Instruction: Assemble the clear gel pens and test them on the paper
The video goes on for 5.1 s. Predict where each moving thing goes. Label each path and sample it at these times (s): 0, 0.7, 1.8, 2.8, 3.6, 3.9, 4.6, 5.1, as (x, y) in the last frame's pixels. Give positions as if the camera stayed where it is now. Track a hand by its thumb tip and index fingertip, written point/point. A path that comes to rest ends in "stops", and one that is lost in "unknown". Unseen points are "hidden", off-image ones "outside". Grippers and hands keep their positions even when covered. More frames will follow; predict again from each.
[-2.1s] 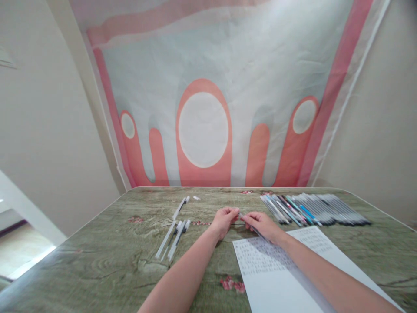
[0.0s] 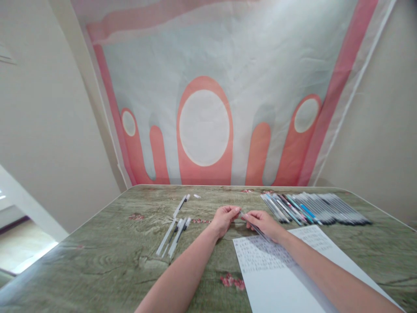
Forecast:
clear gel pen with dark end: (254, 226) (264, 222) (334, 239) (331, 241) (331, 241) (331, 242) (335, 239) (264, 210)
sheet of paper with handwriting: (301, 276) (301, 277) (295, 267) (297, 260) stops
left hand: (239, 209)/(242, 211) (249, 247)/(247, 238) (242, 232)/(241, 227) (242, 233)/(240, 226) (242, 232)/(240, 226) (242, 233)/(240, 226) (242, 233)/(241, 226) (244, 237)/(243, 230)
right hand: (247, 216)/(246, 224) (262, 200)/(258, 206) (314, 239)/(315, 245) (313, 240)/(315, 246) (313, 241)/(317, 248) (314, 241)/(318, 247) (315, 237)/(317, 244) (256, 205)/(252, 206)

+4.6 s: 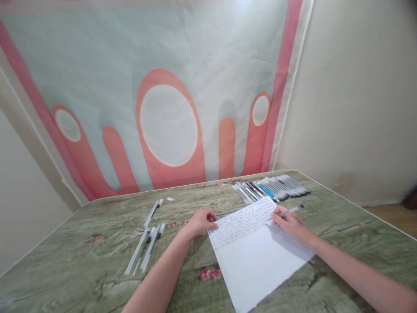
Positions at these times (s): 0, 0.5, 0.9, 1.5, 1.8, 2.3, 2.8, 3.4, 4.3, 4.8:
clear gel pen with dark end: (287, 213) (234, 202) (219, 199) (221, 198) (221, 199) stops
left hand: (217, 228)/(216, 221) (219, 231)/(218, 225) (218, 234)/(217, 226) (165, 209)/(167, 208) (167, 209)/(168, 209) (163, 206)/(164, 206) (166, 208)/(167, 208) (166, 209)/(167, 209) (198, 200)/(199, 198) (200, 201)/(200, 199)
right hand: (274, 216)/(276, 221) (226, 199)/(223, 200) (214, 196)/(214, 198) stops

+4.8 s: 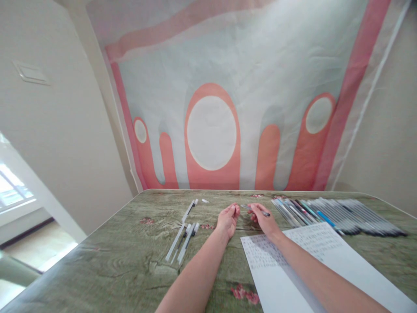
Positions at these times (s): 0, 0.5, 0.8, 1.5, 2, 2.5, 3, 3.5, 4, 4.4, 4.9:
clear gel pen with dark end: (257, 210) (256, 210) (253, 214) (245, 221) (245, 222) (245, 222) (246, 224) (247, 225) (261, 210) (270, 207) (278, 208)
left hand: (235, 207)/(235, 205) (235, 206)/(236, 206) (235, 205)/(236, 206) (230, 203)/(232, 204) (231, 203)/(233, 204) (231, 203)/(233, 204) (232, 204)/(234, 205) (232, 204)/(234, 206) (259, 224)/(255, 215) (270, 253)/(270, 237) (269, 252)/(272, 242)
right hand: (253, 206)/(249, 208) (253, 206)/(249, 206) (248, 212)/(246, 207) (243, 224)/(237, 216) (244, 225)/(237, 217) (244, 224)/(238, 216) (244, 225)/(237, 216) (243, 225)/(238, 217) (262, 210)/(254, 202) (278, 211)/(270, 212) (278, 210)/(277, 212)

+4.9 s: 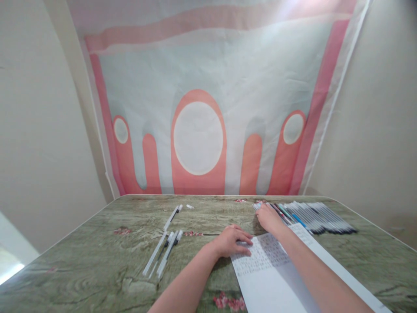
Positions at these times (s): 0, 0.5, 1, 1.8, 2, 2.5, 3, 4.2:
clear gel pen with dark end: (259, 213) (249, 215) (239, 213) (233, 216) (232, 216) (232, 221) (233, 223) (259, 213)
small translucent pen cap: (190, 207) (190, 207) (200, 211) (219, 217) (222, 218) hidden hidden hidden
left hand: (252, 257)/(254, 247) (219, 216)/(220, 212) (198, 209)/(200, 209) (220, 220)/(223, 218) (223, 221)/(227, 218) (232, 225)/(232, 223) (231, 226)/(231, 228) outside/(282, 263)
right hand: (260, 214)/(259, 217) (255, 217)/(252, 215) (244, 216)/(239, 212) (240, 219)/(234, 216) (241, 220)/(234, 217) (236, 224)/(232, 223) (235, 229)/(233, 230) (261, 213)/(262, 212)

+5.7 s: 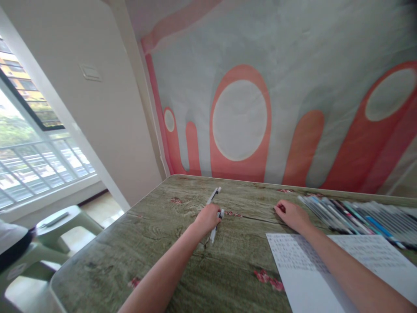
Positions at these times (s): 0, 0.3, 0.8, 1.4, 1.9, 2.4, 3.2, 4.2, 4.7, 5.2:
clear gel pen barrel: (214, 230) (223, 230) (233, 231) (239, 233) (239, 230) (242, 203) (220, 196) (237, 197) stops
thin pen ink refill: hidden hidden hidden hidden (237, 234) (245, 206) (246, 202) (249, 201) hidden hidden
small black pen tip: (219, 214) (227, 215) (237, 217) hidden hidden (244, 221) (244, 221) (244, 221) (244, 221) (249, 215)
small translucent pen cap: (222, 213) (231, 215) (241, 215) (248, 217) stops
left hand: (219, 219)/(220, 214) (228, 221)/(229, 217) (237, 222)/(238, 218) (241, 222)/(244, 217) (242, 225)/(243, 215) (244, 200)/(242, 197) (218, 193)/(216, 193) (233, 194)/(235, 195) stops
right hand: (277, 208)/(279, 211) (276, 208)/(278, 210) (276, 207)/(278, 210) (260, 216)/(254, 209) (259, 218)/(253, 208) (253, 224)/(252, 221) (265, 208)/(260, 209) (261, 211)/(254, 204) (250, 223)/(242, 218) (247, 229)/(243, 229)

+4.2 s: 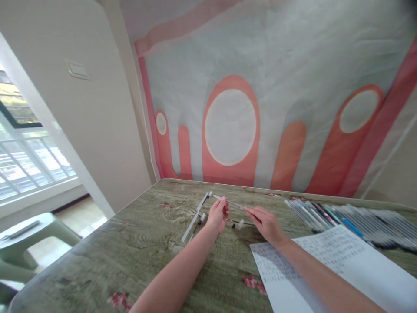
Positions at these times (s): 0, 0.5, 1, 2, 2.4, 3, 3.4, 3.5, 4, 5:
clear gel pen barrel: (227, 202) (226, 202) (227, 202) (233, 205) (233, 205) stops
small black pen tip: (234, 226) (234, 226) (239, 220) (250, 208) stops
left hand: (224, 199)/(226, 200) (222, 200)/(225, 202) (223, 200)/(226, 202) (230, 203)/(232, 205) (230, 203)/(233, 205) stops
right hand: (251, 216)/(244, 209) (240, 229)/(233, 223) (238, 234)/(233, 235) (254, 211)/(250, 209) (254, 211)/(250, 209) (255, 210)/(252, 208) (256, 209)/(255, 214) (255, 209)/(255, 217) (255, 210)/(253, 212) (255, 210)/(253, 211)

